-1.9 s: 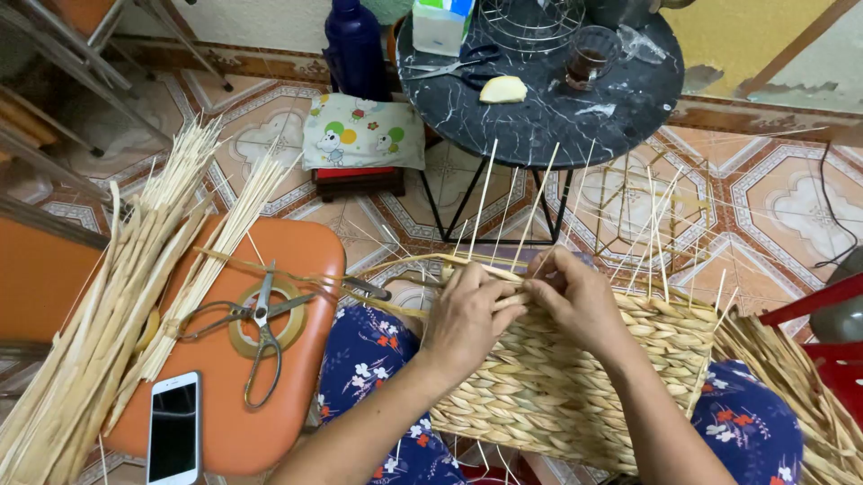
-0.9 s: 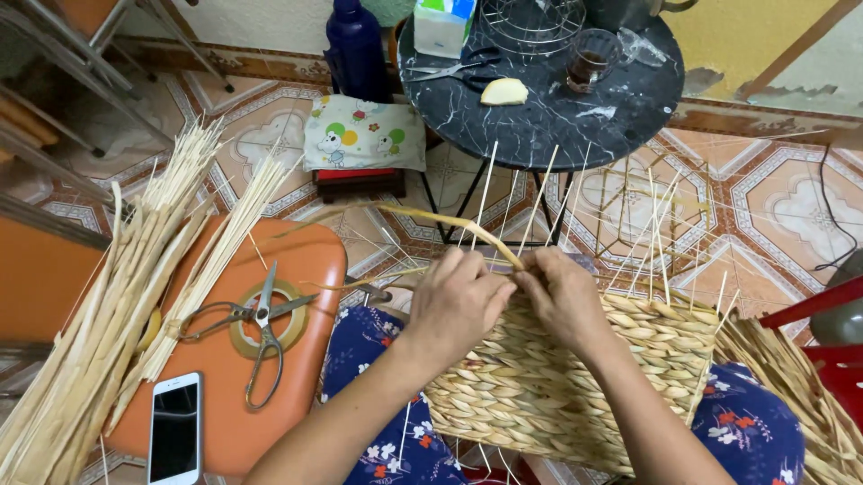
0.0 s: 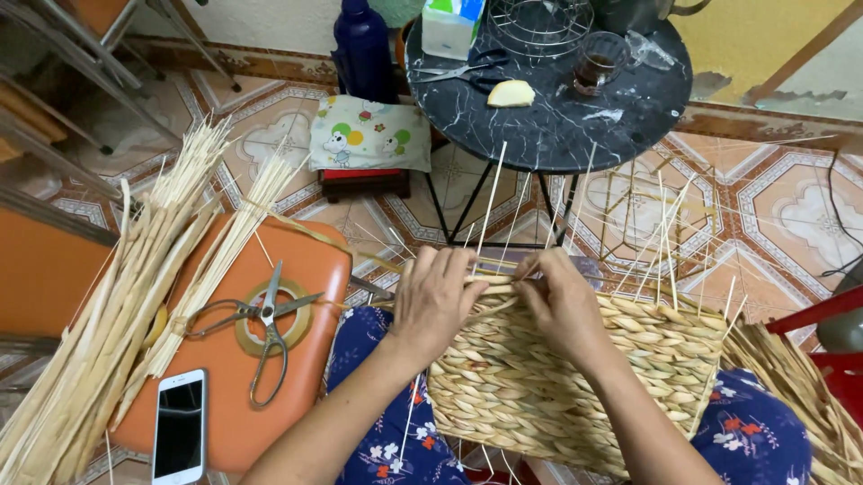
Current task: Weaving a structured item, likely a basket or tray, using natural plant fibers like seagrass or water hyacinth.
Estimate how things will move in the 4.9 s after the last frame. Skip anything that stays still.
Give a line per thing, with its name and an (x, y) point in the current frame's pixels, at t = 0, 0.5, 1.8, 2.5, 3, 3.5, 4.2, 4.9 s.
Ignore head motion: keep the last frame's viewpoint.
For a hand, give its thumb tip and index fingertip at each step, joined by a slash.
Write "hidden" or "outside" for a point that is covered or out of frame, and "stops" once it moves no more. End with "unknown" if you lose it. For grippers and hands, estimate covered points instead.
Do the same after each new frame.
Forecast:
dried fiber weaving strand: (378, 260) (390, 300) (474, 268) (378, 295) (439, 256) (411, 204) (381, 231) (333, 282)
left hand: (484, 285)/(469, 244) (487, 306)/(485, 284) (493, 281)/(497, 286) (481, 323)/(481, 274) (425, 277)/(428, 245) (477, 276)/(470, 269) (450, 240)/(445, 223) (460, 301)/(448, 278)
right hand: (519, 284)/(525, 275) (529, 276)/(538, 261) (508, 262)/(507, 264) (501, 268)/(509, 261) (479, 275)/(483, 267) (485, 262)/(490, 260) (479, 265)/(472, 257) (489, 251)/(497, 237)

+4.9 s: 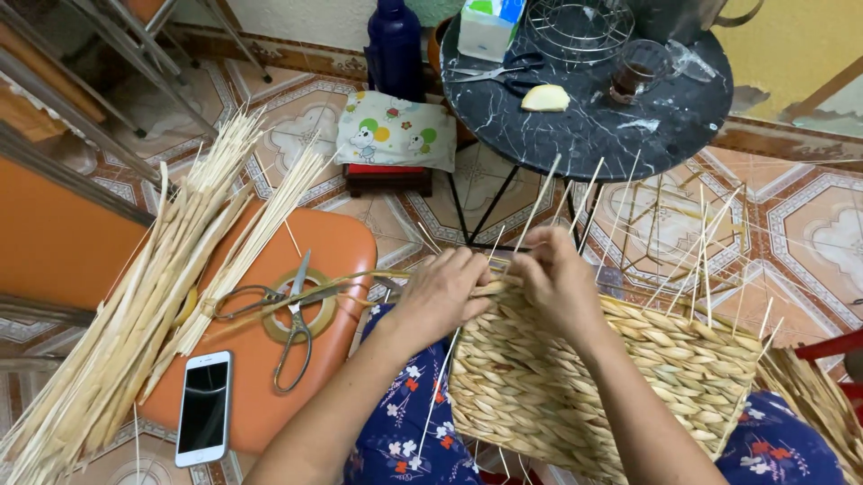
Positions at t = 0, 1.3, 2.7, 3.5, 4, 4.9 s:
woven water hyacinth basket: (600, 377) (596, 378) (608, 399) (601, 398) stops
dried fiber weaving strand: (364, 276) (440, 222) (482, 307) (469, 313) (457, 290) (488, 317)
left hand: (490, 304)/(480, 280) (480, 276)/(481, 279) (488, 291)/(506, 289) (464, 291)/(473, 299) (441, 273)/(445, 270) (515, 313)/(521, 316)
right hand: (521, 256)/(530, 242) (491, 271)/(495, 259) (578, 311)/(580, 292) (569, 322)/(567, 302) (566, 325)/(562, 304) (512, 297)/(492, 290)

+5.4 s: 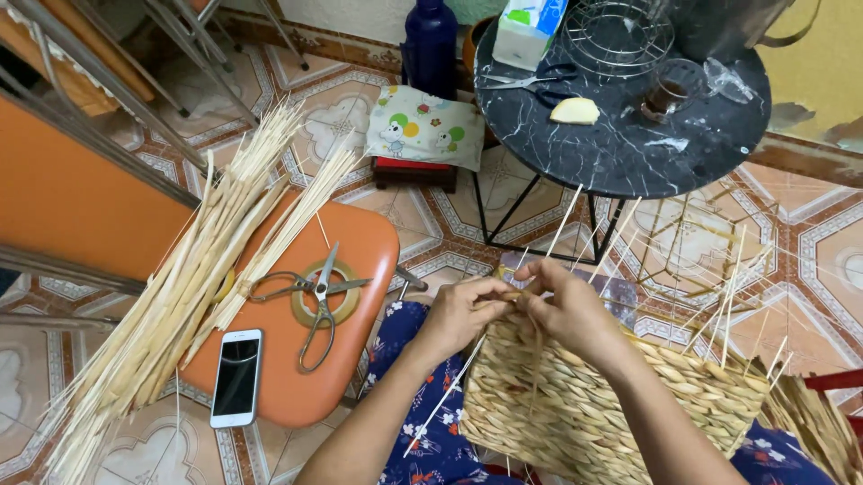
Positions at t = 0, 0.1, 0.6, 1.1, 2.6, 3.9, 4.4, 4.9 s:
dried fiber weaving strand: (535, 344) (517, 295) (505, 283) (501, 283) (493, 287) (500, 296) (545, 309) (545, 310)
left hand: (506, 304)/(510, 292) (506, 301)/(511, 286) (496, 306)/(498, 291) (491, 285)/(495, 276) (494, 293)/(499, 287) (501, 303)/(499, 289) (507, 304)/(500, 292) (513, 305)/(503, 290)
right hand: (526, 293)/(520, 276) (527, 295)/(531, 272) (524, 286)/(529, 275) (520, 291)/(522, 280) (508, 295)/(511, 286) (516, 304)/(512, 291) (520, 296)/(515, 302) (524, 299)/(515, 304)

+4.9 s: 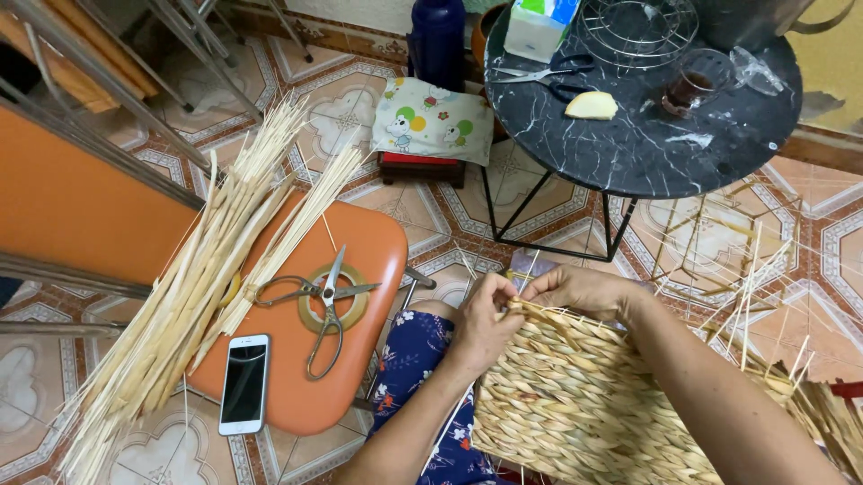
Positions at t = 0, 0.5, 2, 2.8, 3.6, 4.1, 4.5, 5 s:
dried fiber weaving strand: (553, 315) (552, 317) (541, 312) (524, 298) (533, 284) (511, 300) (499, 303) (510, 285)
left hand: (520, 310)/(510, 295) (519, 315)/(509, 299) (518, 310)/(514, 297) (510, 309)/(516, 291) (522, 312)/(495, 334) (497, 304)/(498, 295) (486, 303)/(493, 308) (497, 313)/(505, 315)
right hand: (532, 304)/(522, 308) (531, 305)/(524, 308) (522, 308)/(516, 312) (531, 303)/(534, 302) (544, 283)/(544, 280) (548, 294)/(543, 299) (551, 281)/(542, 290) (531, 302)/(516, 297)

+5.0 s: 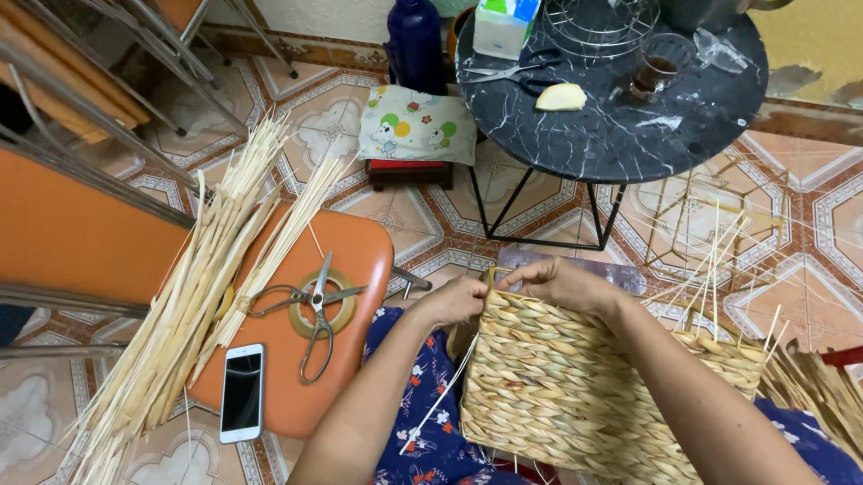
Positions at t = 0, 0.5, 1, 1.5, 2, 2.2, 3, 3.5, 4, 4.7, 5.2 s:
woven water hyacinth basket: (607, 391) (601, 376) (616, 383) (627, 387) (622, 389) (619, 387) (616, 379) (609, 379) stops
dried fiber weaving strand: (494, 280) (517, 218) (537, 229) (580, 276) (628, 221) (614, 233) (603, 233) (614, 240) (604, 240) (596, 242) (606, 255)
left hand: (486, 308)/(494, 310) (468, 271)/(460, 266) (514, 292)/(513, 287) (513, 323)/(519, 315) (508, 334)/(513, 317) (503, 317)/(503, 302) (521, 314)/(521, 309) (512, 315)/(511, 312) (513, 320)/(517, 304) (514, 323)/(501, 311) (519, 317)/(505, 316)
right hand: (512, 294)/(497, 291) (513, 268)/(516, 255) (536, 242)/(539, 226) (586, 265)/(584, 251) (618, 154)/(616, 111) (623, 166)/(591, 153) (566, 196)/(559, 210) (576, 235)/(575, 230) (555, 251)/(557, 251) (540, 270)/(539, 265) (527, 301)/(530, 293)

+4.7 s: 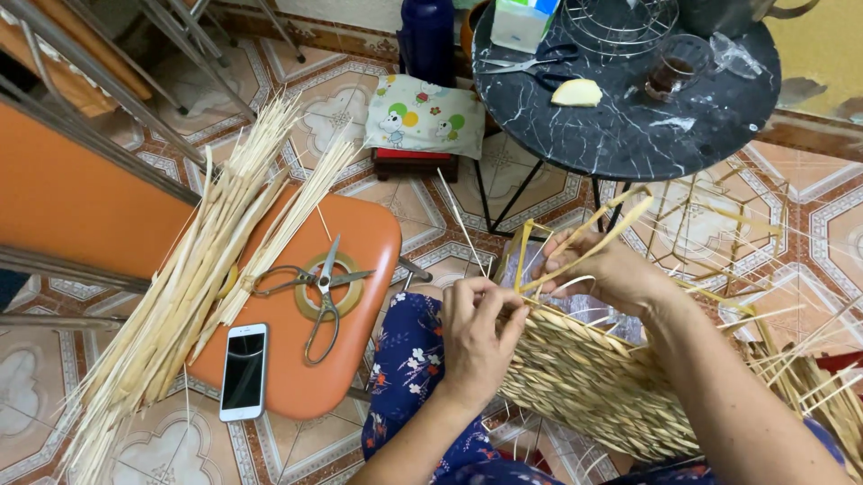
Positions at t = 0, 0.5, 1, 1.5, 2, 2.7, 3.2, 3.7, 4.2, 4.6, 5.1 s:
dried fiber weaving strand: (610, 236) (618, 250) (486, 309) (398, 331) (442, 301) (452, 316) (478, 269) (506, 280) (510, 229) (572, 128) (529, 248)
left hand: (525, 312)/(514, 300) (530, 307)/(517, 305) (425, 326)/(433, 329) (467, 326)/(462, 279) (500, 306)/(509, 294) (507, 313)/(509, 299) (503, 288)/(505, 291) (501, 283)/(492, 269) (505, 290)/(501, 272) (521, 308)/(518, 291) (522, 306)/(521, 277)
right hand: (550, 262)/(549, 258) (535, 293)/(539, 286) (560, 267)/(547, 262) (553, 248)/(541, 238) (530, 314)/(540, 280) (515, 298)/(513, 285) (543, 278)/(539, 280) (540, 278)/(536, 277) (530, 287)/(527, 269) (548, 218)/(547, 222) (853, 365)/(853, 350)

